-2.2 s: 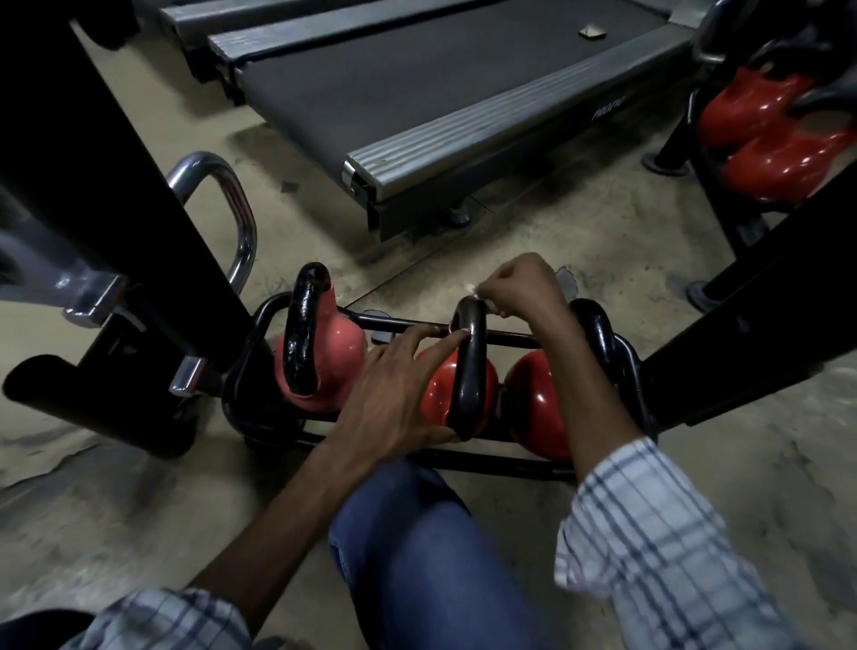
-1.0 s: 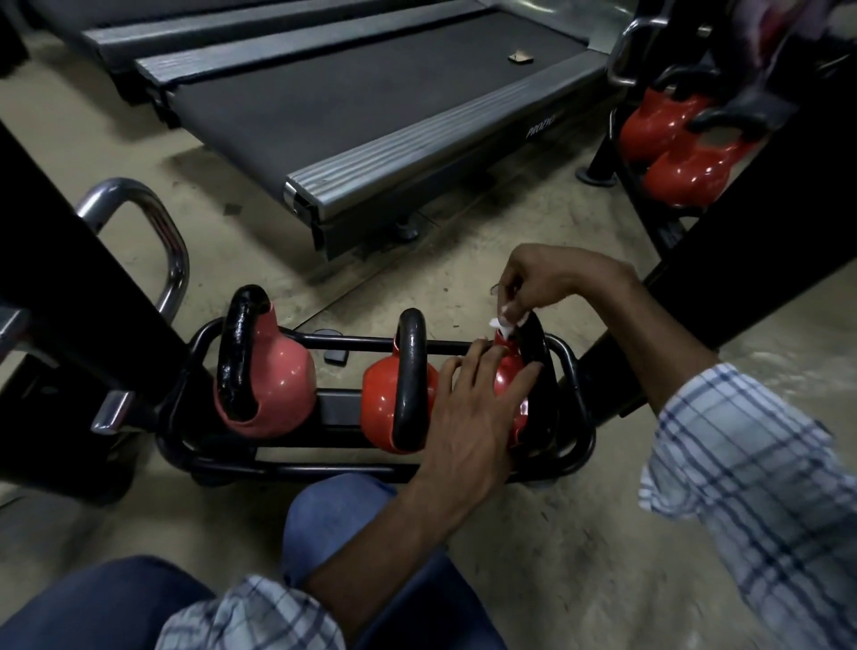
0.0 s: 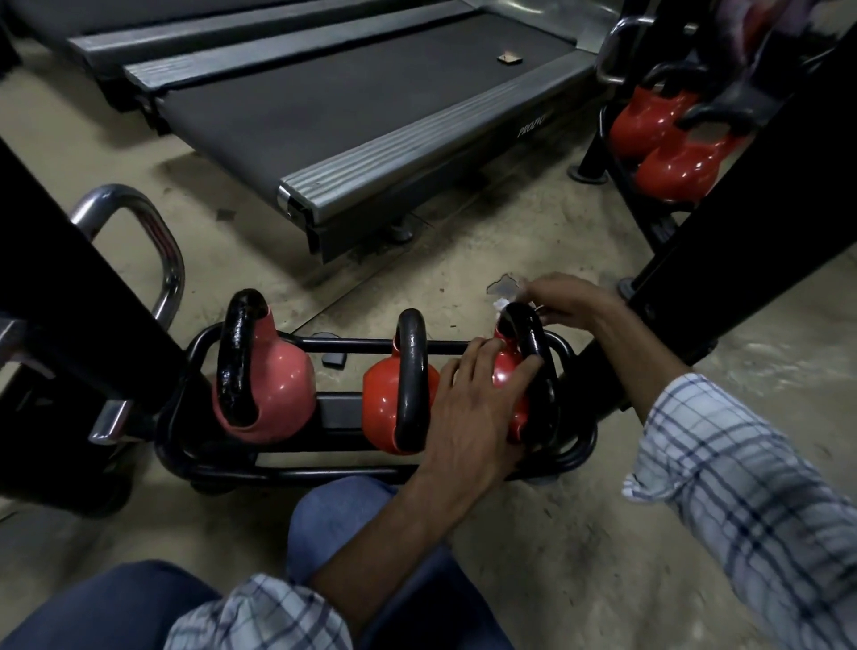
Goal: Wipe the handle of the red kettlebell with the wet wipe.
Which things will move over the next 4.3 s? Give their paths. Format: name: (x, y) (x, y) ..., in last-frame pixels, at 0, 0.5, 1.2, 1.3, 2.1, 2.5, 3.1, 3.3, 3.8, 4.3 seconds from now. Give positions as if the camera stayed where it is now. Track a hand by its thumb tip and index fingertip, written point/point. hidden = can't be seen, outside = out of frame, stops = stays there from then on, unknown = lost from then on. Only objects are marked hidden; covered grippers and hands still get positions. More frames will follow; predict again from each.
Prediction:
white wet wipe: (503, 304) (534, 386) (563, 431) (562, 423) (561, 416) (564, 388) (558, 357) (555, 366) (531, 326) (511, 294)
left hand: (538, 439)/(533, 354) (541, 444)/(517, 330) (525, 450)/(526, 337) stops
right hand: (517, 311)/(514, 308) (528, 396)/(530, 389) (560, 445)/(564, 432) (558, 428)/(557, 412) (575, 425)/(564, 412) (575, 389)/(567, 373) (551, 357)/(564, 334) (554, 361)/(559, 354) (521, 319)/(517, 331) (506, 300)/(503, 282)

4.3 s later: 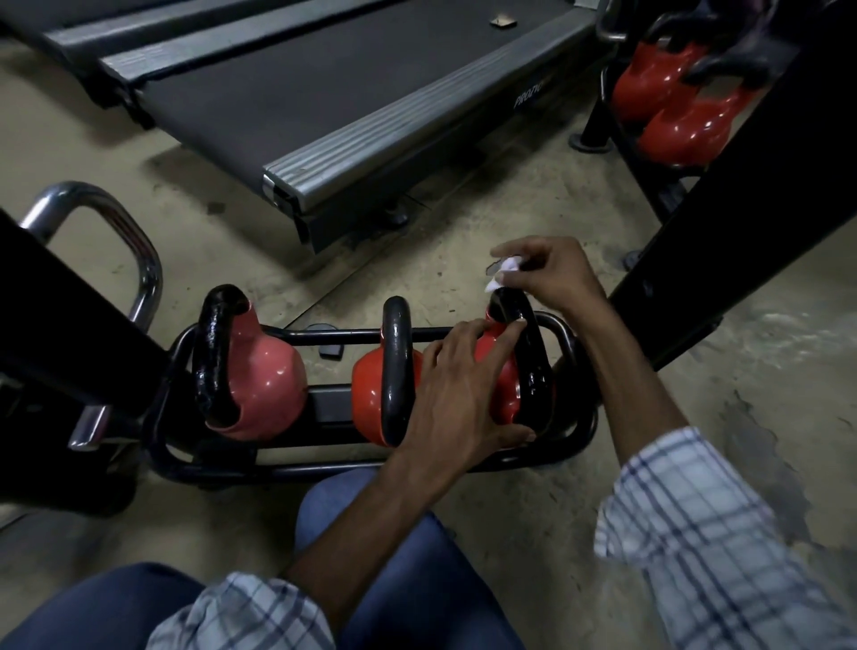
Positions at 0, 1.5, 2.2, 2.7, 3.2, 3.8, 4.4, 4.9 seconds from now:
white wet wipe: (502, 273) (538, 425) (542, 441) (512, 406) (559, 421) (525, 290) (488, 278) (484, 300)
left hand: (534, 435)/(516, 316) (519, 432)/(508, 323) (498, 429)/(513, 326) (516, 429)/(514, 326) (533, 439)/(515, 326) (533, 438)/(517, 323) (536, 434)/(516, 322) (538, 433)/(479, 316)
right hand: (497, 280)/(493, 260) (534, 439)/(543, 435) (540, 448)/(551, 442) (524, 406)/(509, 402) (560, 424)/(546, 401) (517, 283)/(514, 306) (485, 282)/(494, 278) (483, 306)/(492, 287)

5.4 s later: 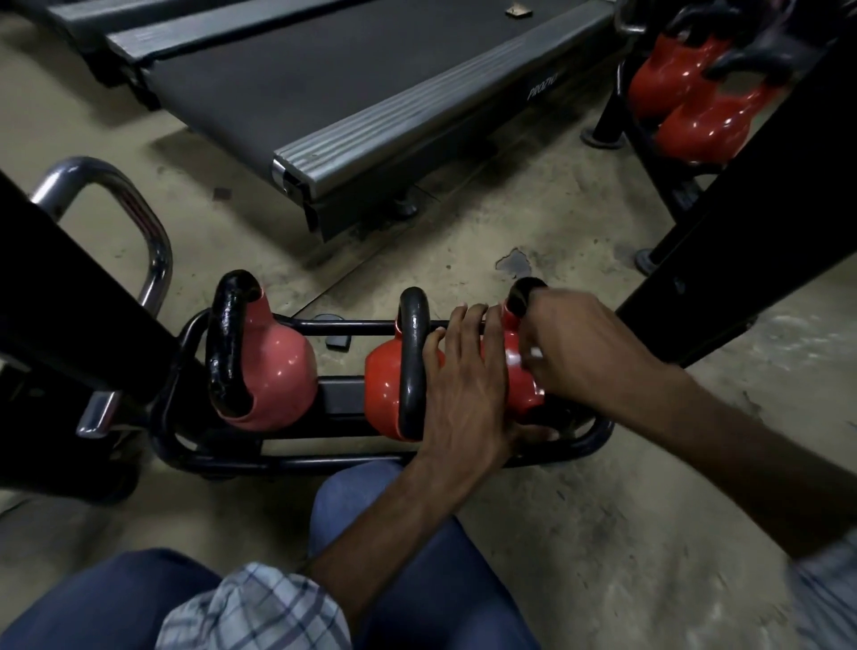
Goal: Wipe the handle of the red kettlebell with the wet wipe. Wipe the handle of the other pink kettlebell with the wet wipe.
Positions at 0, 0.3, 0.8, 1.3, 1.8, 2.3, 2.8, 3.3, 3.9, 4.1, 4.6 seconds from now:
white wet wipe: (500, 294) (498, 295) (552, 286) (525, 316) (585, 360) (544, 432) (582, 390) (585, 420) (726, 410) outside hidden
left hand: (562, 430)/(492, 307) (558, 433)/(492, 311) (557, 433)/(529, 307) (556, 434)/(539, 307) (542, 432)/(538, 303) (516, 408)/(533, 301) (515, 423)/(538, 305) (561, 430)/(543, 301) (626, 424)/(622, 301) outside unknown
right hand: (528, 357)/(542, 343) (492, 302)/(504, 280) (537, 303)/(533, 299) (537, 327)/(522, 323) (579, 356)/(578, 348) (562, 442)/(556, 425) (563, 407)/(561, 384) (575, 426)/(574, 408) (730, 413)/(743, 408) outside unknown

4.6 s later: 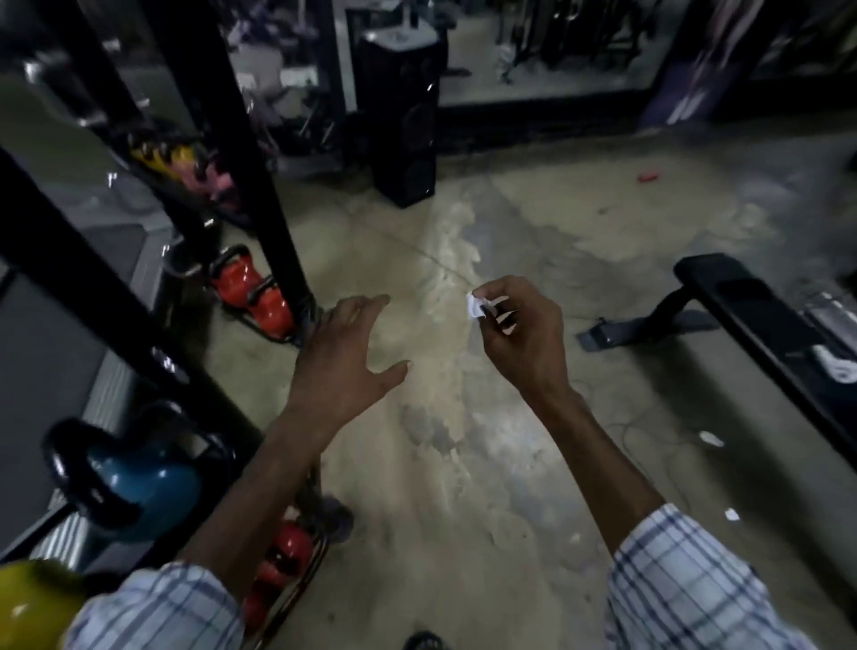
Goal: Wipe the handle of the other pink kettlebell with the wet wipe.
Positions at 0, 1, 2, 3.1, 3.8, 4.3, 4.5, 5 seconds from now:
white wet wipe: (477, 306) outside outside (181, 69) (195, 135) (202, 148) (194, 172) (196, 170)
left hand: (410, 364)/(386, 299) (441, 23)/outside outside (236, 102)/(206, 108) (242, 145)/(218, 148) (242, 150)/(216, 149) (235, 145)/(214, 146) (234, 146)/(211, 143)
right hand: (486, 306)/(480, 309) outside outside (182, 70)/(175, 65) (196, 137)/(193, 132) (199, 149)/(200, 148) (193, 171)/(196, 172) (193, 169)/(194, 172)

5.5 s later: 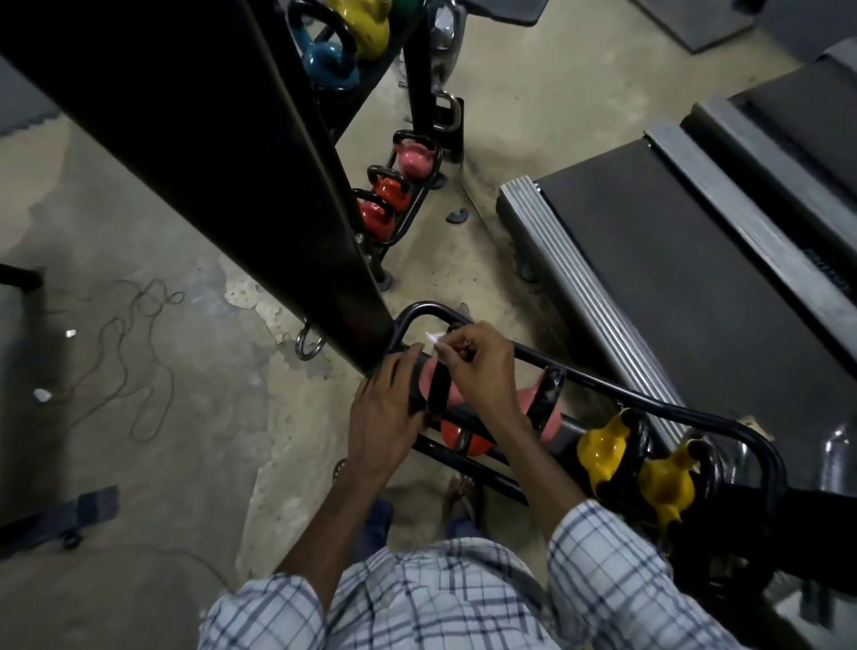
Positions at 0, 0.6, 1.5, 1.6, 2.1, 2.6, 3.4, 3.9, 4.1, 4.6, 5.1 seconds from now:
white wet wipe: (435, 340) (427, 404) (444, 354) (460, 328) (451, 324) (449, 340) (460, 337) (426, 412) (431, 409) (450, 390) (467, 372)
left hand: (432, 411)/(417, 346) (415, 416)/(437, 353) (424, 416)/(430, 358) (428, 416)/(432, 356) (438, 419)/(446, 354) (442, 417)/(440, 380) (447, 407)/(418, 348) (425, 409)/(446, 344) (425, 414)/(441, 344) (430, 420)/(442, 346) (439, 418)/(448, 346)
right hand: (440, 346)/(442, 347) (434, 413)/(436, 406) (444, 354)/(451, 353) (454, 325)/(460, 330) (451, 320)/(460, 322) (448, 334)/(455, 322) (449, 342)/(450, 343) (445, 424)/(432, 414) (446, 419)/(437, 410) (448, 394)/(435, 392) (462, 393)/(449, 384)

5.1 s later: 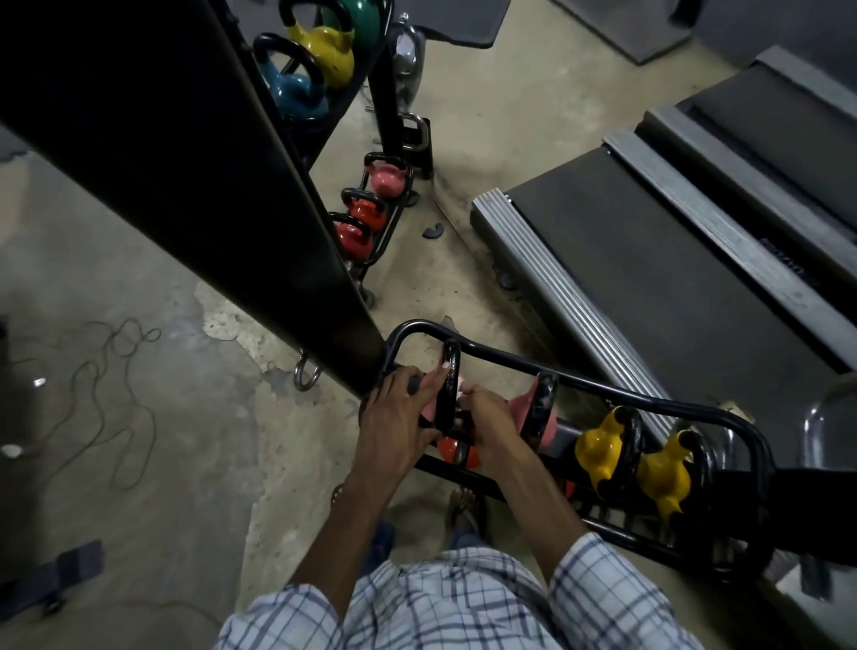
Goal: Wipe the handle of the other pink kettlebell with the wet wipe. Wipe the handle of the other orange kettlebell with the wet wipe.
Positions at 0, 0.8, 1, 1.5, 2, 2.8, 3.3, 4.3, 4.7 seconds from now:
white wet wipe: (462, 386) (453, 334) (437, 346) (440, 354) (434, 356) (458, 416) (545, 394) (540, 402) (530, 454)
left hand: (439, 435)/(441, 362) (437, 436)/(437, 361) (428, 431)/(435, 364) (438, 423)/(437, 367) (440, 424)/(414, 358) (435, 436)/(436, 360) (512, 468)/(533, 408) (525, 462)/(519, 405) (502, 462)/(533, 398)
right hand: (459, 407)/(445, 399) (453, 335)/(456, 336) (436, 342)/(439, 342) (435, 350)/(444, 333) (444, 362)/(438, 366) (454, 422)/(460, 416) (552, 400)/(548, 399) (548, 410)/(543, 402) (533, 459)/(529, 456)

